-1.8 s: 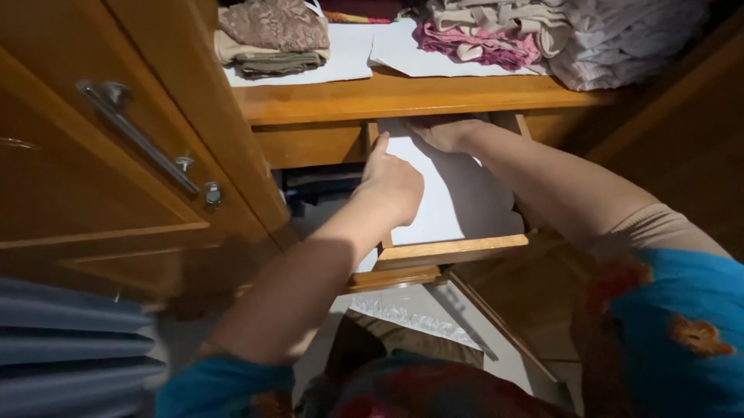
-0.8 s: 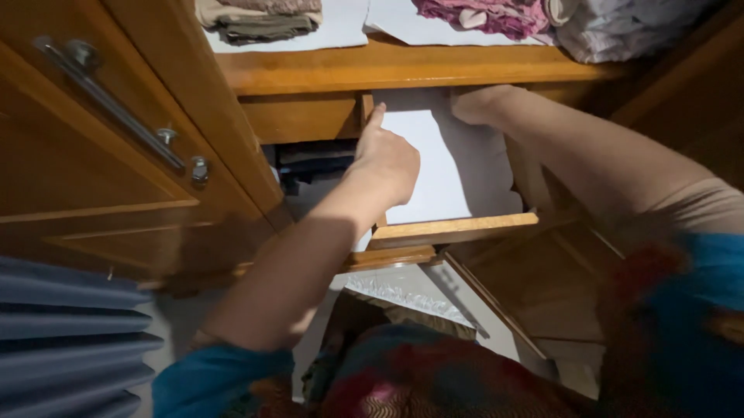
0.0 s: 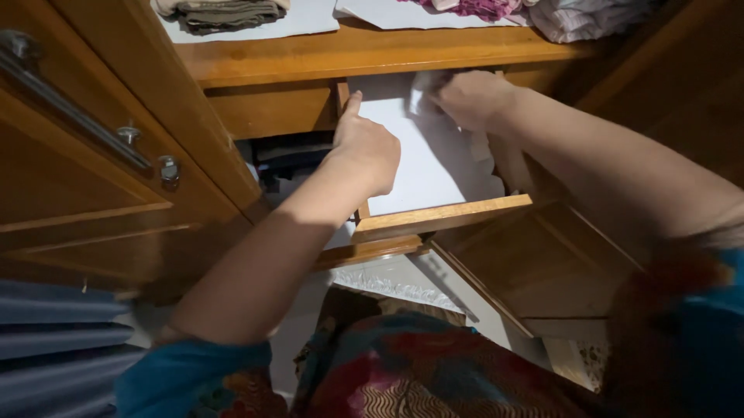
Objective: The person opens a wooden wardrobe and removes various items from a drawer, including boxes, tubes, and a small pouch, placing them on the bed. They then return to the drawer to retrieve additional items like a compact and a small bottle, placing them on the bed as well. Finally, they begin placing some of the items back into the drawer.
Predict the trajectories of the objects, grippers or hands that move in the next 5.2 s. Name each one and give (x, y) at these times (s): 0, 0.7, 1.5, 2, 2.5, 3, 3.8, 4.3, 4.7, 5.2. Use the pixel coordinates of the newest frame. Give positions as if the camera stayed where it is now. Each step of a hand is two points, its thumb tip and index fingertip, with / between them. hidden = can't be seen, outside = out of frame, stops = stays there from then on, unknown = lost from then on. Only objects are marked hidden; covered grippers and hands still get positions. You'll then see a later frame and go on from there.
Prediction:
white tissue: (425, 91) (432, 114) (399, 175) (380, 144) (361, 107) (417, 143) (510, 210) (526, 194) (708, 279) outside
left hand: (366, 166)/(363, 172) (370, 161)/(367, 168) (384, 116)/(389, 114) (431, 166)/(398, 128) (412, 232)/(375, 215) (419, 232)/(378, 214) (439, 226)/(414, 204) (451, 222)/(424, 201) (663, 284)/(649, 268) outside
right hand: (451, 109)/(447, 113) (455, 135)/(448, 141) (408, 188)/(392, 176) (391, 158)/(363, 139) (378, 103)/(346, 83) (417, 146)/(443, 143) (531, 220)/(511, 222) (531, 210)/(513, 203) (680, 286)/(654, 266) outside

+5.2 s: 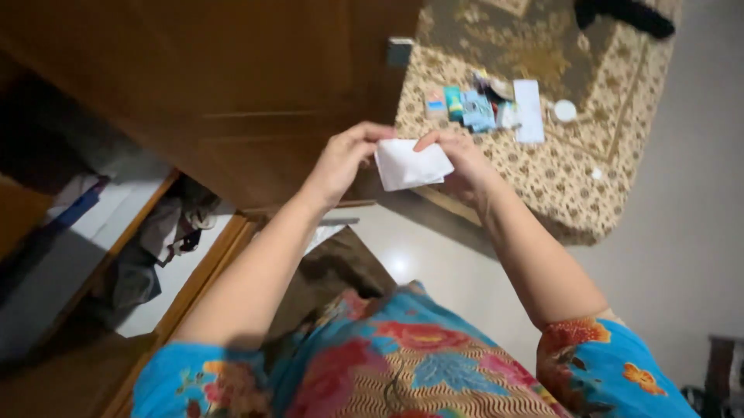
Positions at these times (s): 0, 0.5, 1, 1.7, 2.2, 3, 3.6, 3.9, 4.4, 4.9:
white tissue: (412, 164) (446, 165) (492, 126) (484, 109) (484, 109) (484, 109) (484, 109) (484, 109) hidden hidden
stack of light blue packets: (478, 111) (478, 111) (478, 111) (478, 111) (446, 51) outside outside (513, 6) (245, 150) outside
left hand: (375, 149)/(390, 138) (431, 164)/(431, 153) (431, 127)/(430, 125) (412, 144)/(415, 145) (414, 143)/(413, 140) (433, 56)/(424, 55) (408, 65)/(400, 75) (363, 115)/(348, 104) (221, 170)/(172, 159) outside
right hand: (426, 146)/(421, 147) (453, 166)/(450, 158) (499, 134)/(498, 124) (455, 121)/(454, 119) (422, 121)/(443, 117) (470, 76)/(448, 73) (421, 83)/(415, 62) (380, 128)/(363, 83) (233, 155)/(200, 128) outside

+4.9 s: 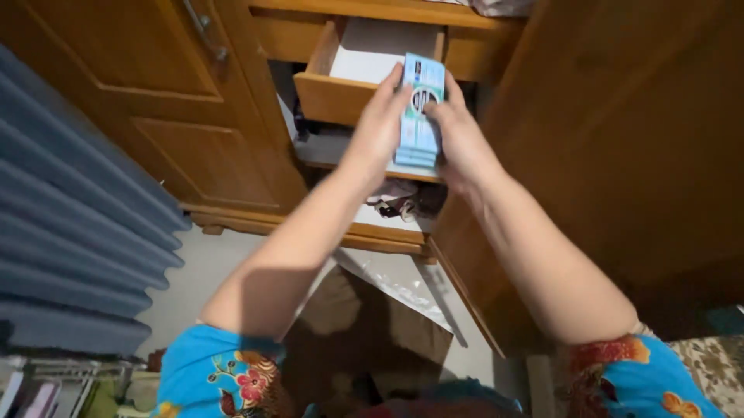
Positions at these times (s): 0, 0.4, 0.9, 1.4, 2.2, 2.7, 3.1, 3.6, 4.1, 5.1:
stack of light blue packets: (421, 109) (350, 58) (317, 57) (300, 49) (325, 38) (324, 50) (324, 59) (324, 59) (324, 59) hidden
left hand: (407, 90)/(404, 68) (288, 29)/(300, 18) (294, 20)/(305, 15) (291, 26)/(295, 13) (310, 58)/(310, 59) (314, 59)/(315, 61) (294, 47)/(300, 48) (369, 54)/(374, 23) (569, 183)/(587, 136) outside
right hand: (427, 108)/(434, 69) (355, 48)/(349, 58) (325, 38)/(320, 48) (312, 43)/(321, 53) (318, 73)/(329, 63) (318, 71)/(327, 53) (334, 75)/(338, 73) (358, 49)/(353, 35) (543, 173)/(532, 160) outside

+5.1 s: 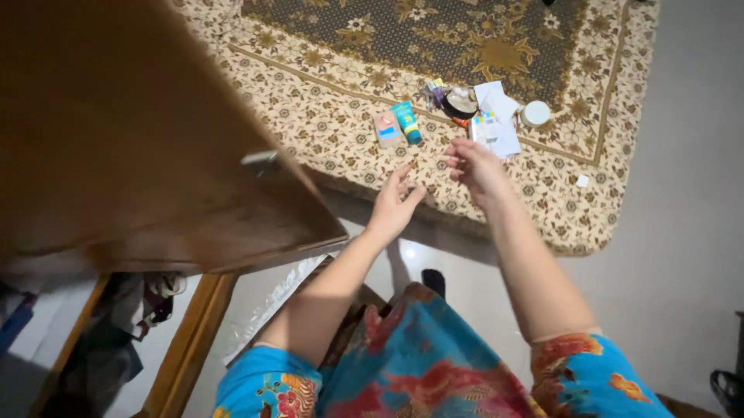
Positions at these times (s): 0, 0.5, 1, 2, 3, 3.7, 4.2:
white tissue: (503, 107) (503, 107) (489, 114) (512, 93) stops
teal sunscreen tube: (407, 122) (407, 122) (407, 122) (407, 122) (392, 106) (412, 111) (274, 174)
clear plastic case with pink and blue label: (387, 128) (387, 128) (387, 128) (387, 128) (384, 130) (404, 148) (285, 233)
pair of small white boxes with blue and yellow tops: (484, 128) (484, 128) (467, 135) (416, 132) (367, 127) (379, 170) (246, 278)
left hand: (422, 192)/(408, 168) (423, 141)/(409, 133) (469, 143)/(449, 133) (418, 132)/(413, 128) (367, 126)/(370, 119) (380, 167)/(383, 155) (249, 270)/(256, 249)
right hand: (460, 147)/(455, 144) (435, 131)/(431, 129) (482, 121)/(492, 110) (432, 123)/(427, 125) (381, 126)/(383, 124) (406, 140)/(400, 125) (288, 208)/(281, 196)

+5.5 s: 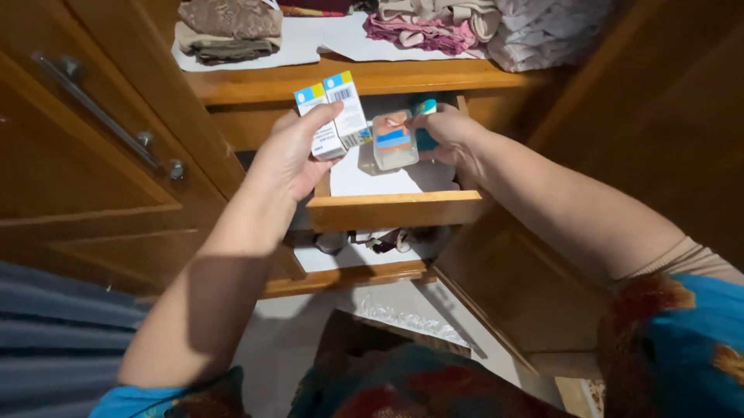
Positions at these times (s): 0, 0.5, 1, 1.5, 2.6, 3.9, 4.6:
teal sunscreen tube: (424, 122) (407, 128) (380, 103) (364, 94) stops
clear plastic case with pink and blue label: (394, 139) (384, 130) (366, 124) (367, 115) hidden (334, 99) (334, 99)
pair of small white boxes with blue and yellow tops: (332, 115) (323, 108) (316, 100) (317, 106) (370, 124) (351, 160) (340, 161)
left hand: (333, 107)/(340, 102) (335, 105)/(343, 99) (327, 99)/(334, 90) (328, 105)/(334, 95) (379, 108)/(364, 95) (339, 171)/(338, 156) (332, 143)/(340, 146)
right hand: (410, 121)/(416, 111) (406, 116)/(418, 111) (394, 158)/(385, 117) (407, 134)/(363, 134) (387, 128)/(382, 113) (372, 163)/(373, 151) (372, 165)/(377, 158)

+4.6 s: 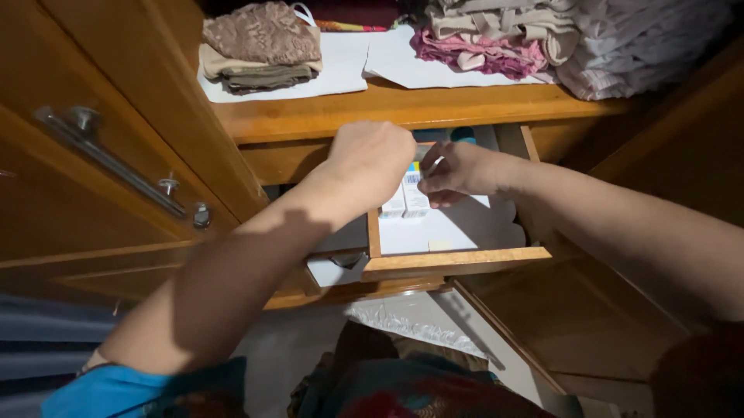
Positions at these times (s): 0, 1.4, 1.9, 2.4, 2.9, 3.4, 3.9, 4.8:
left hand: (386, 161)/(392, 164) (562, 248)/(570, 170) (630, 249)/(621, 192) (641, 287)/(646, 255) (734, 313)/outside outside outside outside
right hand: (423, 185)/(425, 175) (559, 189)/(539, 183) (614, 247)/(592, 239) (615, 301)/(591, 285) outside/(712, 361) outside outside outside

